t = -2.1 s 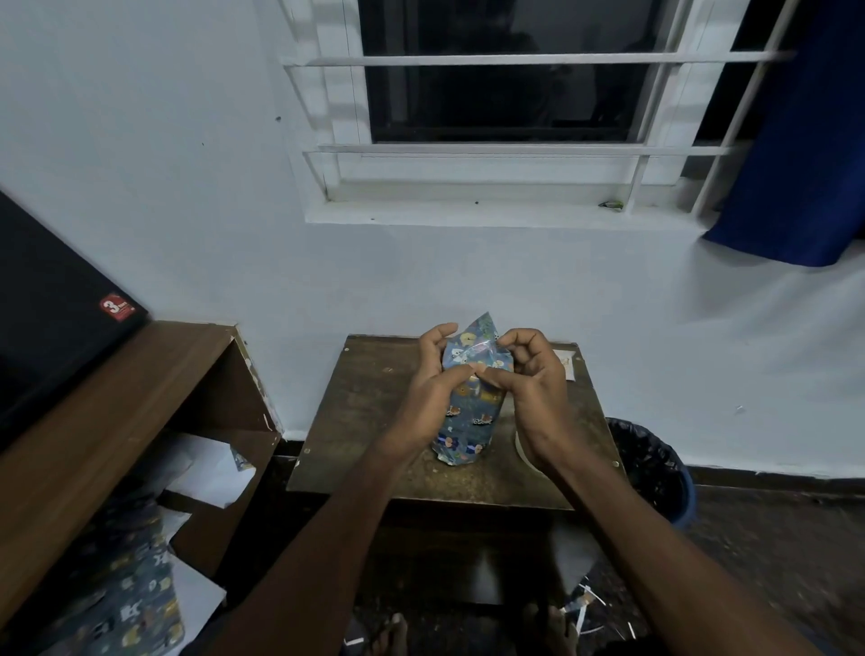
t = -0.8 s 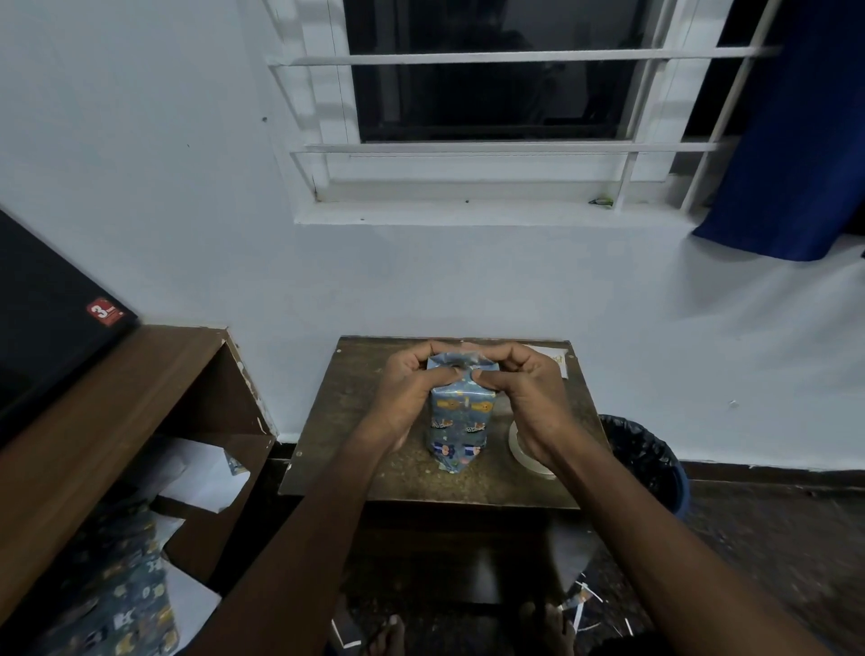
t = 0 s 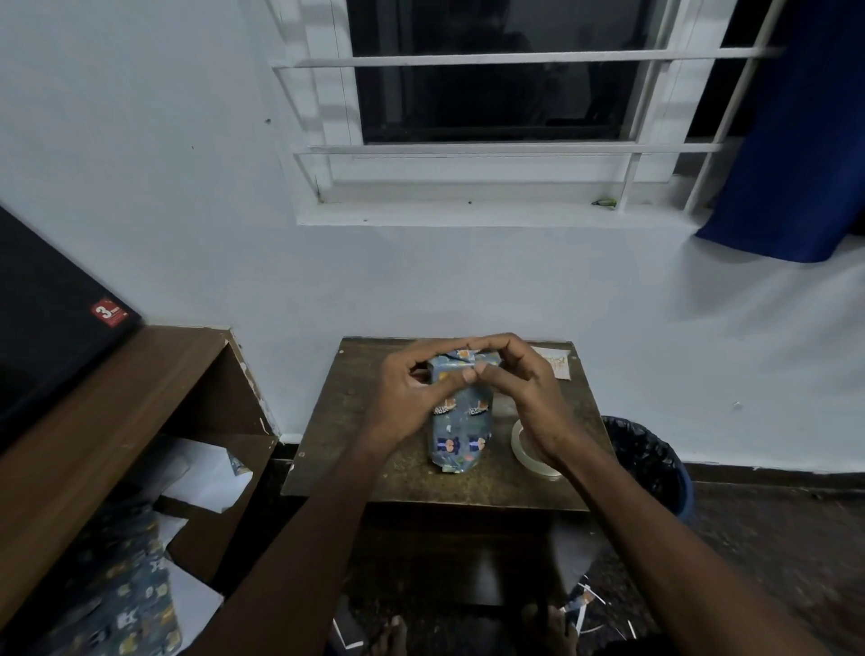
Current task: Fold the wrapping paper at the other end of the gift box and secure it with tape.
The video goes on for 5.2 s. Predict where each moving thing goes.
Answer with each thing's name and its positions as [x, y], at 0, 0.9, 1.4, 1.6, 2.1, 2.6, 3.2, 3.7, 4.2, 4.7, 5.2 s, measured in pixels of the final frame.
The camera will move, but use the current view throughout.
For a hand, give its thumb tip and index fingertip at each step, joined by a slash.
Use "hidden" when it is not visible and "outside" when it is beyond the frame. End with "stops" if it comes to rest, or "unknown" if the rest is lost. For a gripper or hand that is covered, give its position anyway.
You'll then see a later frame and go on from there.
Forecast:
gift box wrapped in blue patterned paper: [461, 410] [444, 400] [440, 386] [448, 381] [469, 378] [445, 365] [450, 384] [445, 397] [443, 396] stops
left hand: [468, 371]/[460, 341] [412, 362]/[418, 376] [397, 357]/[413, 370] [401, 354]/[411, 365] [436, 400]/[442, 405] [422, 399]/[437, 409] [435, 433]/[442, 433] [423, 434]/[404, 435] [427, 349]/[441, 349] [434, 374]/[438, 359] [400, 337]/[427, 347]
right hand: [479, 367]/[476, 351] [458, 405]/[460, 386] [468, 394]/[458, 366] [478, 390]/[475, 366] [519, 342]/[483, 346] [430, 406]/[450, 362] [452, 416]/[458, 361] [452, 426]/[458, 372] [449, 423]/[460, 360] [453, 406]/[462, 349] [462, 388]/[454, 361]

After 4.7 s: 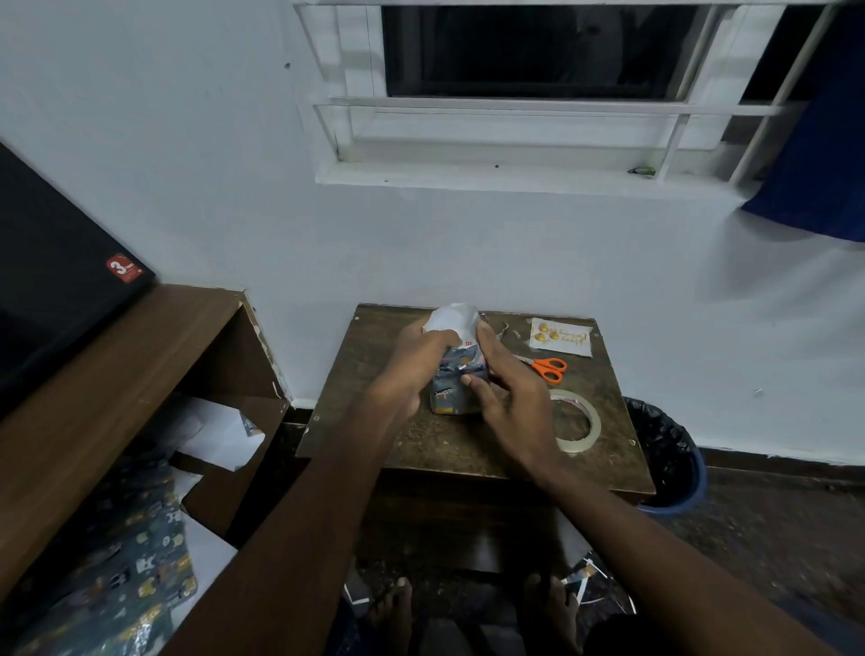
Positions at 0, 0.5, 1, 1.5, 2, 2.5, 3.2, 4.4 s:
left hand: [455, 343]/[459, 329] [421, 303]/[448, 315] [447, 334]/[453, 322] [463, 350]/[464, 321] [457, 340]/[459, 317] [459, 348]/[469, 334] [455, 348]/[463, 336] [457, 354]/[454, 340]
right hand: [472, 377]/[486, 319] [483, 358]/[476, 331] [484, 358]/[477, 339] [480, 341]/[477, 347] [478, 349]/[489, 335] [478, 357]/[473, 331] [480, 353]/[474, 339] [484, 370]/[469, 342]

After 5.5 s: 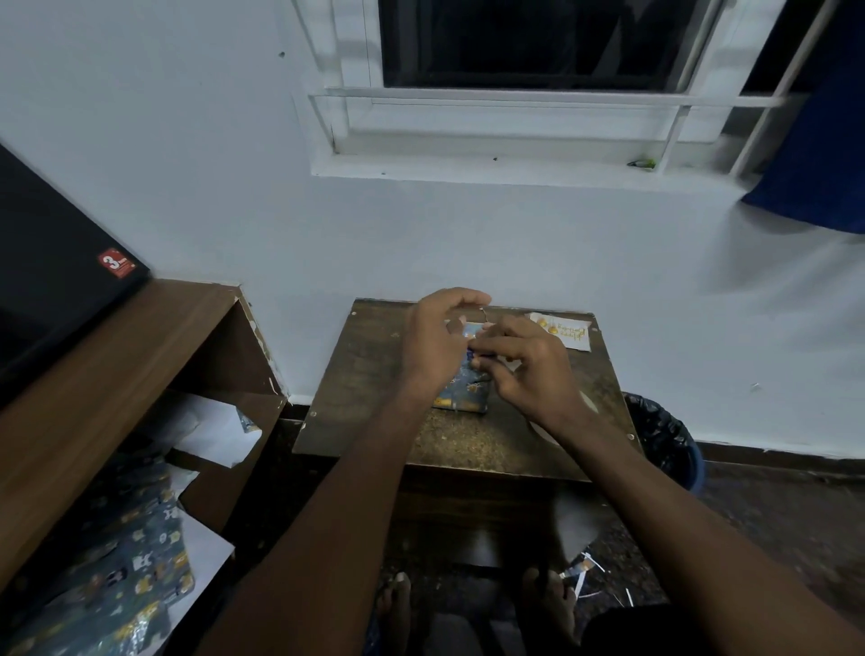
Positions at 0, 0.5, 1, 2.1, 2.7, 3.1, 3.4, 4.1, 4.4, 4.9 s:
roll of clear tape: [565, 418] [565, 418] [576, 428] [576, 355] [566, 319] [571, 338] [571, 336] [550, 347] [538, 334] [549, 333]
left hand: [457, 323]/[484, 303] [495, 317]/[537, 299] [498, 328]/[535, 308] [529, 344]/[540, 326] [511, 316]/[513, 302] [525, 318]/[538, 312] [532, 329]/[537, 322] [521, 297]/[522, 298] [512, 286]/[516, 287] [511, 278]/[529, 299]
right hand: [481, 359]/[470, 343] [498, 358]/[486, 358] [541, 397]/[529, 388] [560, 342]/[548, 335] [550, 340]/[552, 318] [541, 343]/[539, 331] [535, 345]/[556, 327] [521, 355]/[518, 343] [513, 357]/[507, 322] [522, 347]/[521, 311]

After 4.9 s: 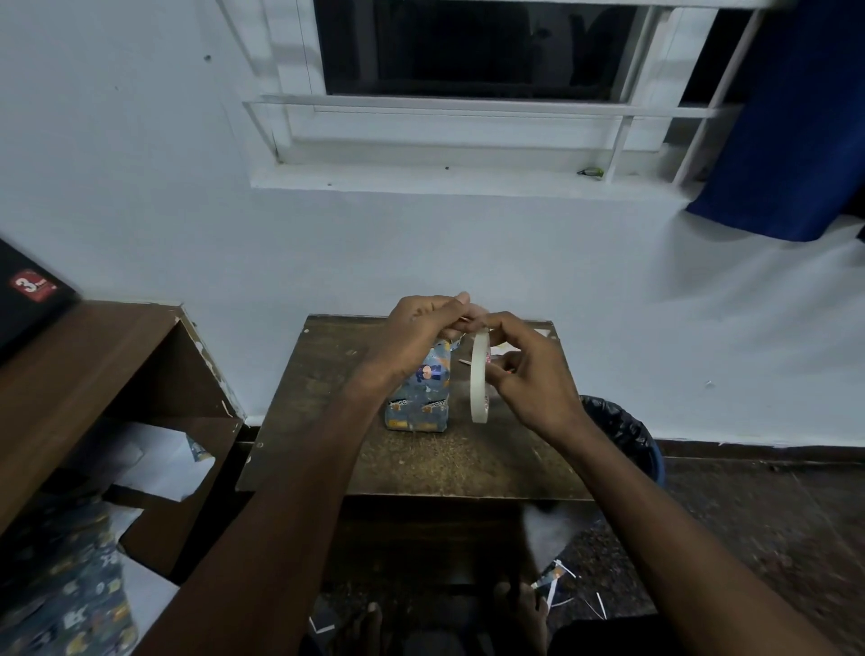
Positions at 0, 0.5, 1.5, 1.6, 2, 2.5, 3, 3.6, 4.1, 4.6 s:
roll of clear tape: [480, 375] [481, 373] [490, 369] [496, 366] [491, 365] [474, 371] [485, 383] [473, 391] stops
orange-handled scissors: [470, 364] [470, 364] [470, 364] [470, 364] [470, 364] [470, 364] [470, 364] [502, 381] [516, 379] [529, 367]
left hand: [461, 295]/[482, 315] [472, 327]/[479, 311] [476, 312]/[479, 313] [481, 316]/[485, 311] [483, 313]/[484, 317] [475, 307]/[475, 307] [490, 344]/[489, 315] [478, 348]/[492, 332] [464, 336]/[495, 330] [465, 325]/[498, 323]
right hand: [478, 365]/[474, 328] [474, 365]/[474, 326] [482, 352]/[481, 319] [485, 350]/[486, 317] [485, 349]/[485, 312] [482, 348]/[476, 325] [492, 362]/[486, 347] [519, 379]/[501, 366] [519, 384]/[523, 371] [542, 386]/[530, 366]

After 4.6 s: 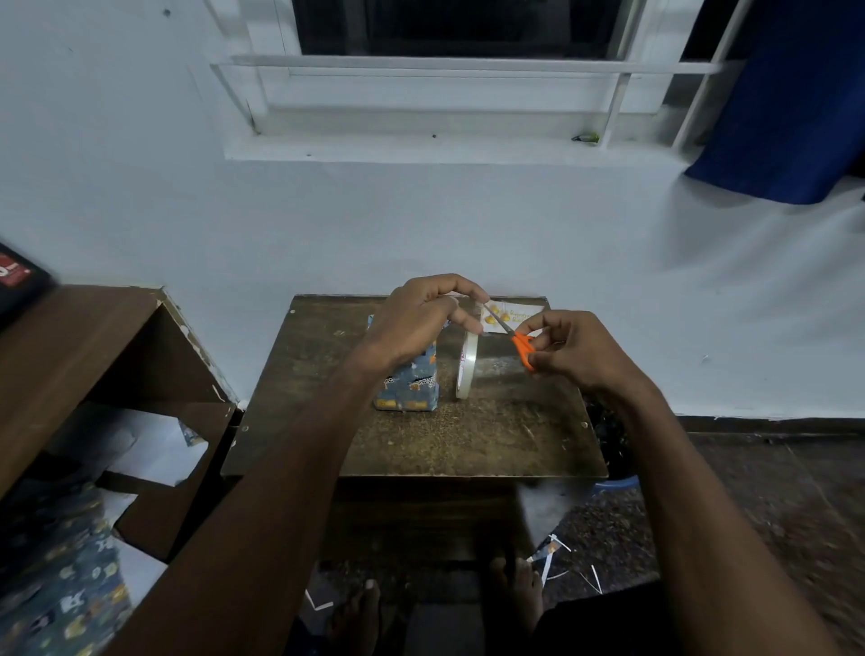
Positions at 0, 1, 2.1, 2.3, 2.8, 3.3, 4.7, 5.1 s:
roll of clear tape: [466, 364] [463, 361] [458, 363] [457, 364] [465, 360] [462, 358] [470, 359] [494, 362]
orange-handled scissors: [516, 339] [510, 335] [511, 340] [503, 359] [474, 381] stops
left hand: [453, 300]/[487, 297] [455, 308]/[487, 301] [465, 323]/[467, 274] [474, 329]/[466, 271] [474, 326]/[470, 274] [475, 313]/[450, 238] [397, 238]/[398, 229] [376, 231]/[401, 229]
right hand: [534, 362]/[521, 341] [521, 359]/[511, 326] [529, 362]/[516, 343] [516, 373]/[510, 364] [473, 360]/[477, 311] [474, 333]/[463, 326] [460, 395]/[482, 369] [403, 339]/[407, 310]

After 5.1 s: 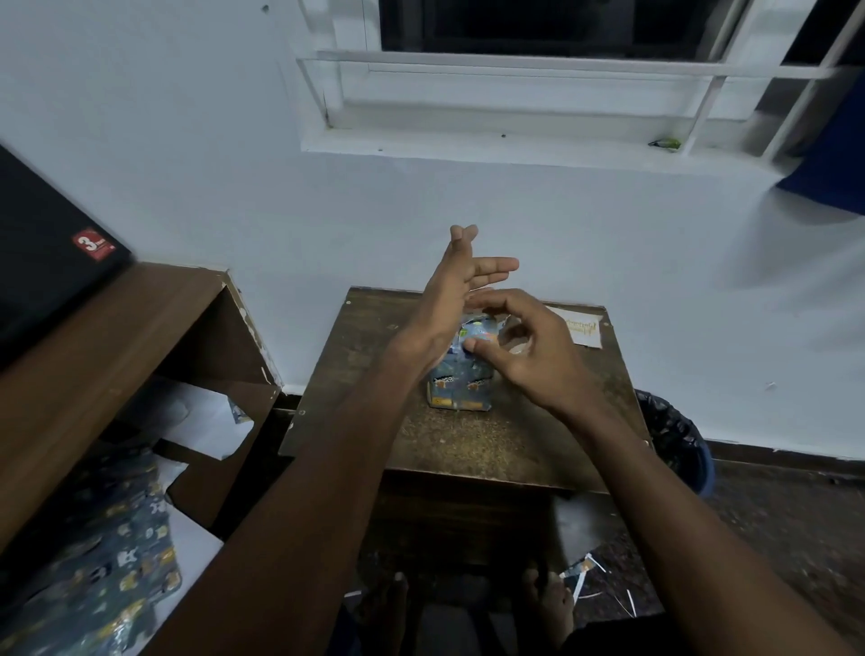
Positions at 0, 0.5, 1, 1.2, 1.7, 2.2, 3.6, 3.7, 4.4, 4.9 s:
roll of clear tape: [515, 339] [515, 339] [515, 339] [515, 339] hidden hidden hidden hidden [529, 368] [547, 343]
left hand: [450, 229]/[470, 228] [459, 337]/[427, 254] [462, 342]/[448, 276] [457, 345]/[454, 299] [456, 351]/[456, 317] [458, 351]/[457, 318] [453, 283]/[488, 258] [479, 292]/[518, 277] [499, 303]/[523, 296] [516, 303]/[534, 300]
right hand: [468, 339]/[473, 309] [473, 327]/[469, 316] [483, 333]/[460, 319] [486, 335]/[465, 323] [482, 334]/[476, 335] [491, 341]/[464, 331] [482, 335]/[488, 324] [497, 333]/[491, 326] [525, 390]/[524, 378] [571, 327]/[561, 334]

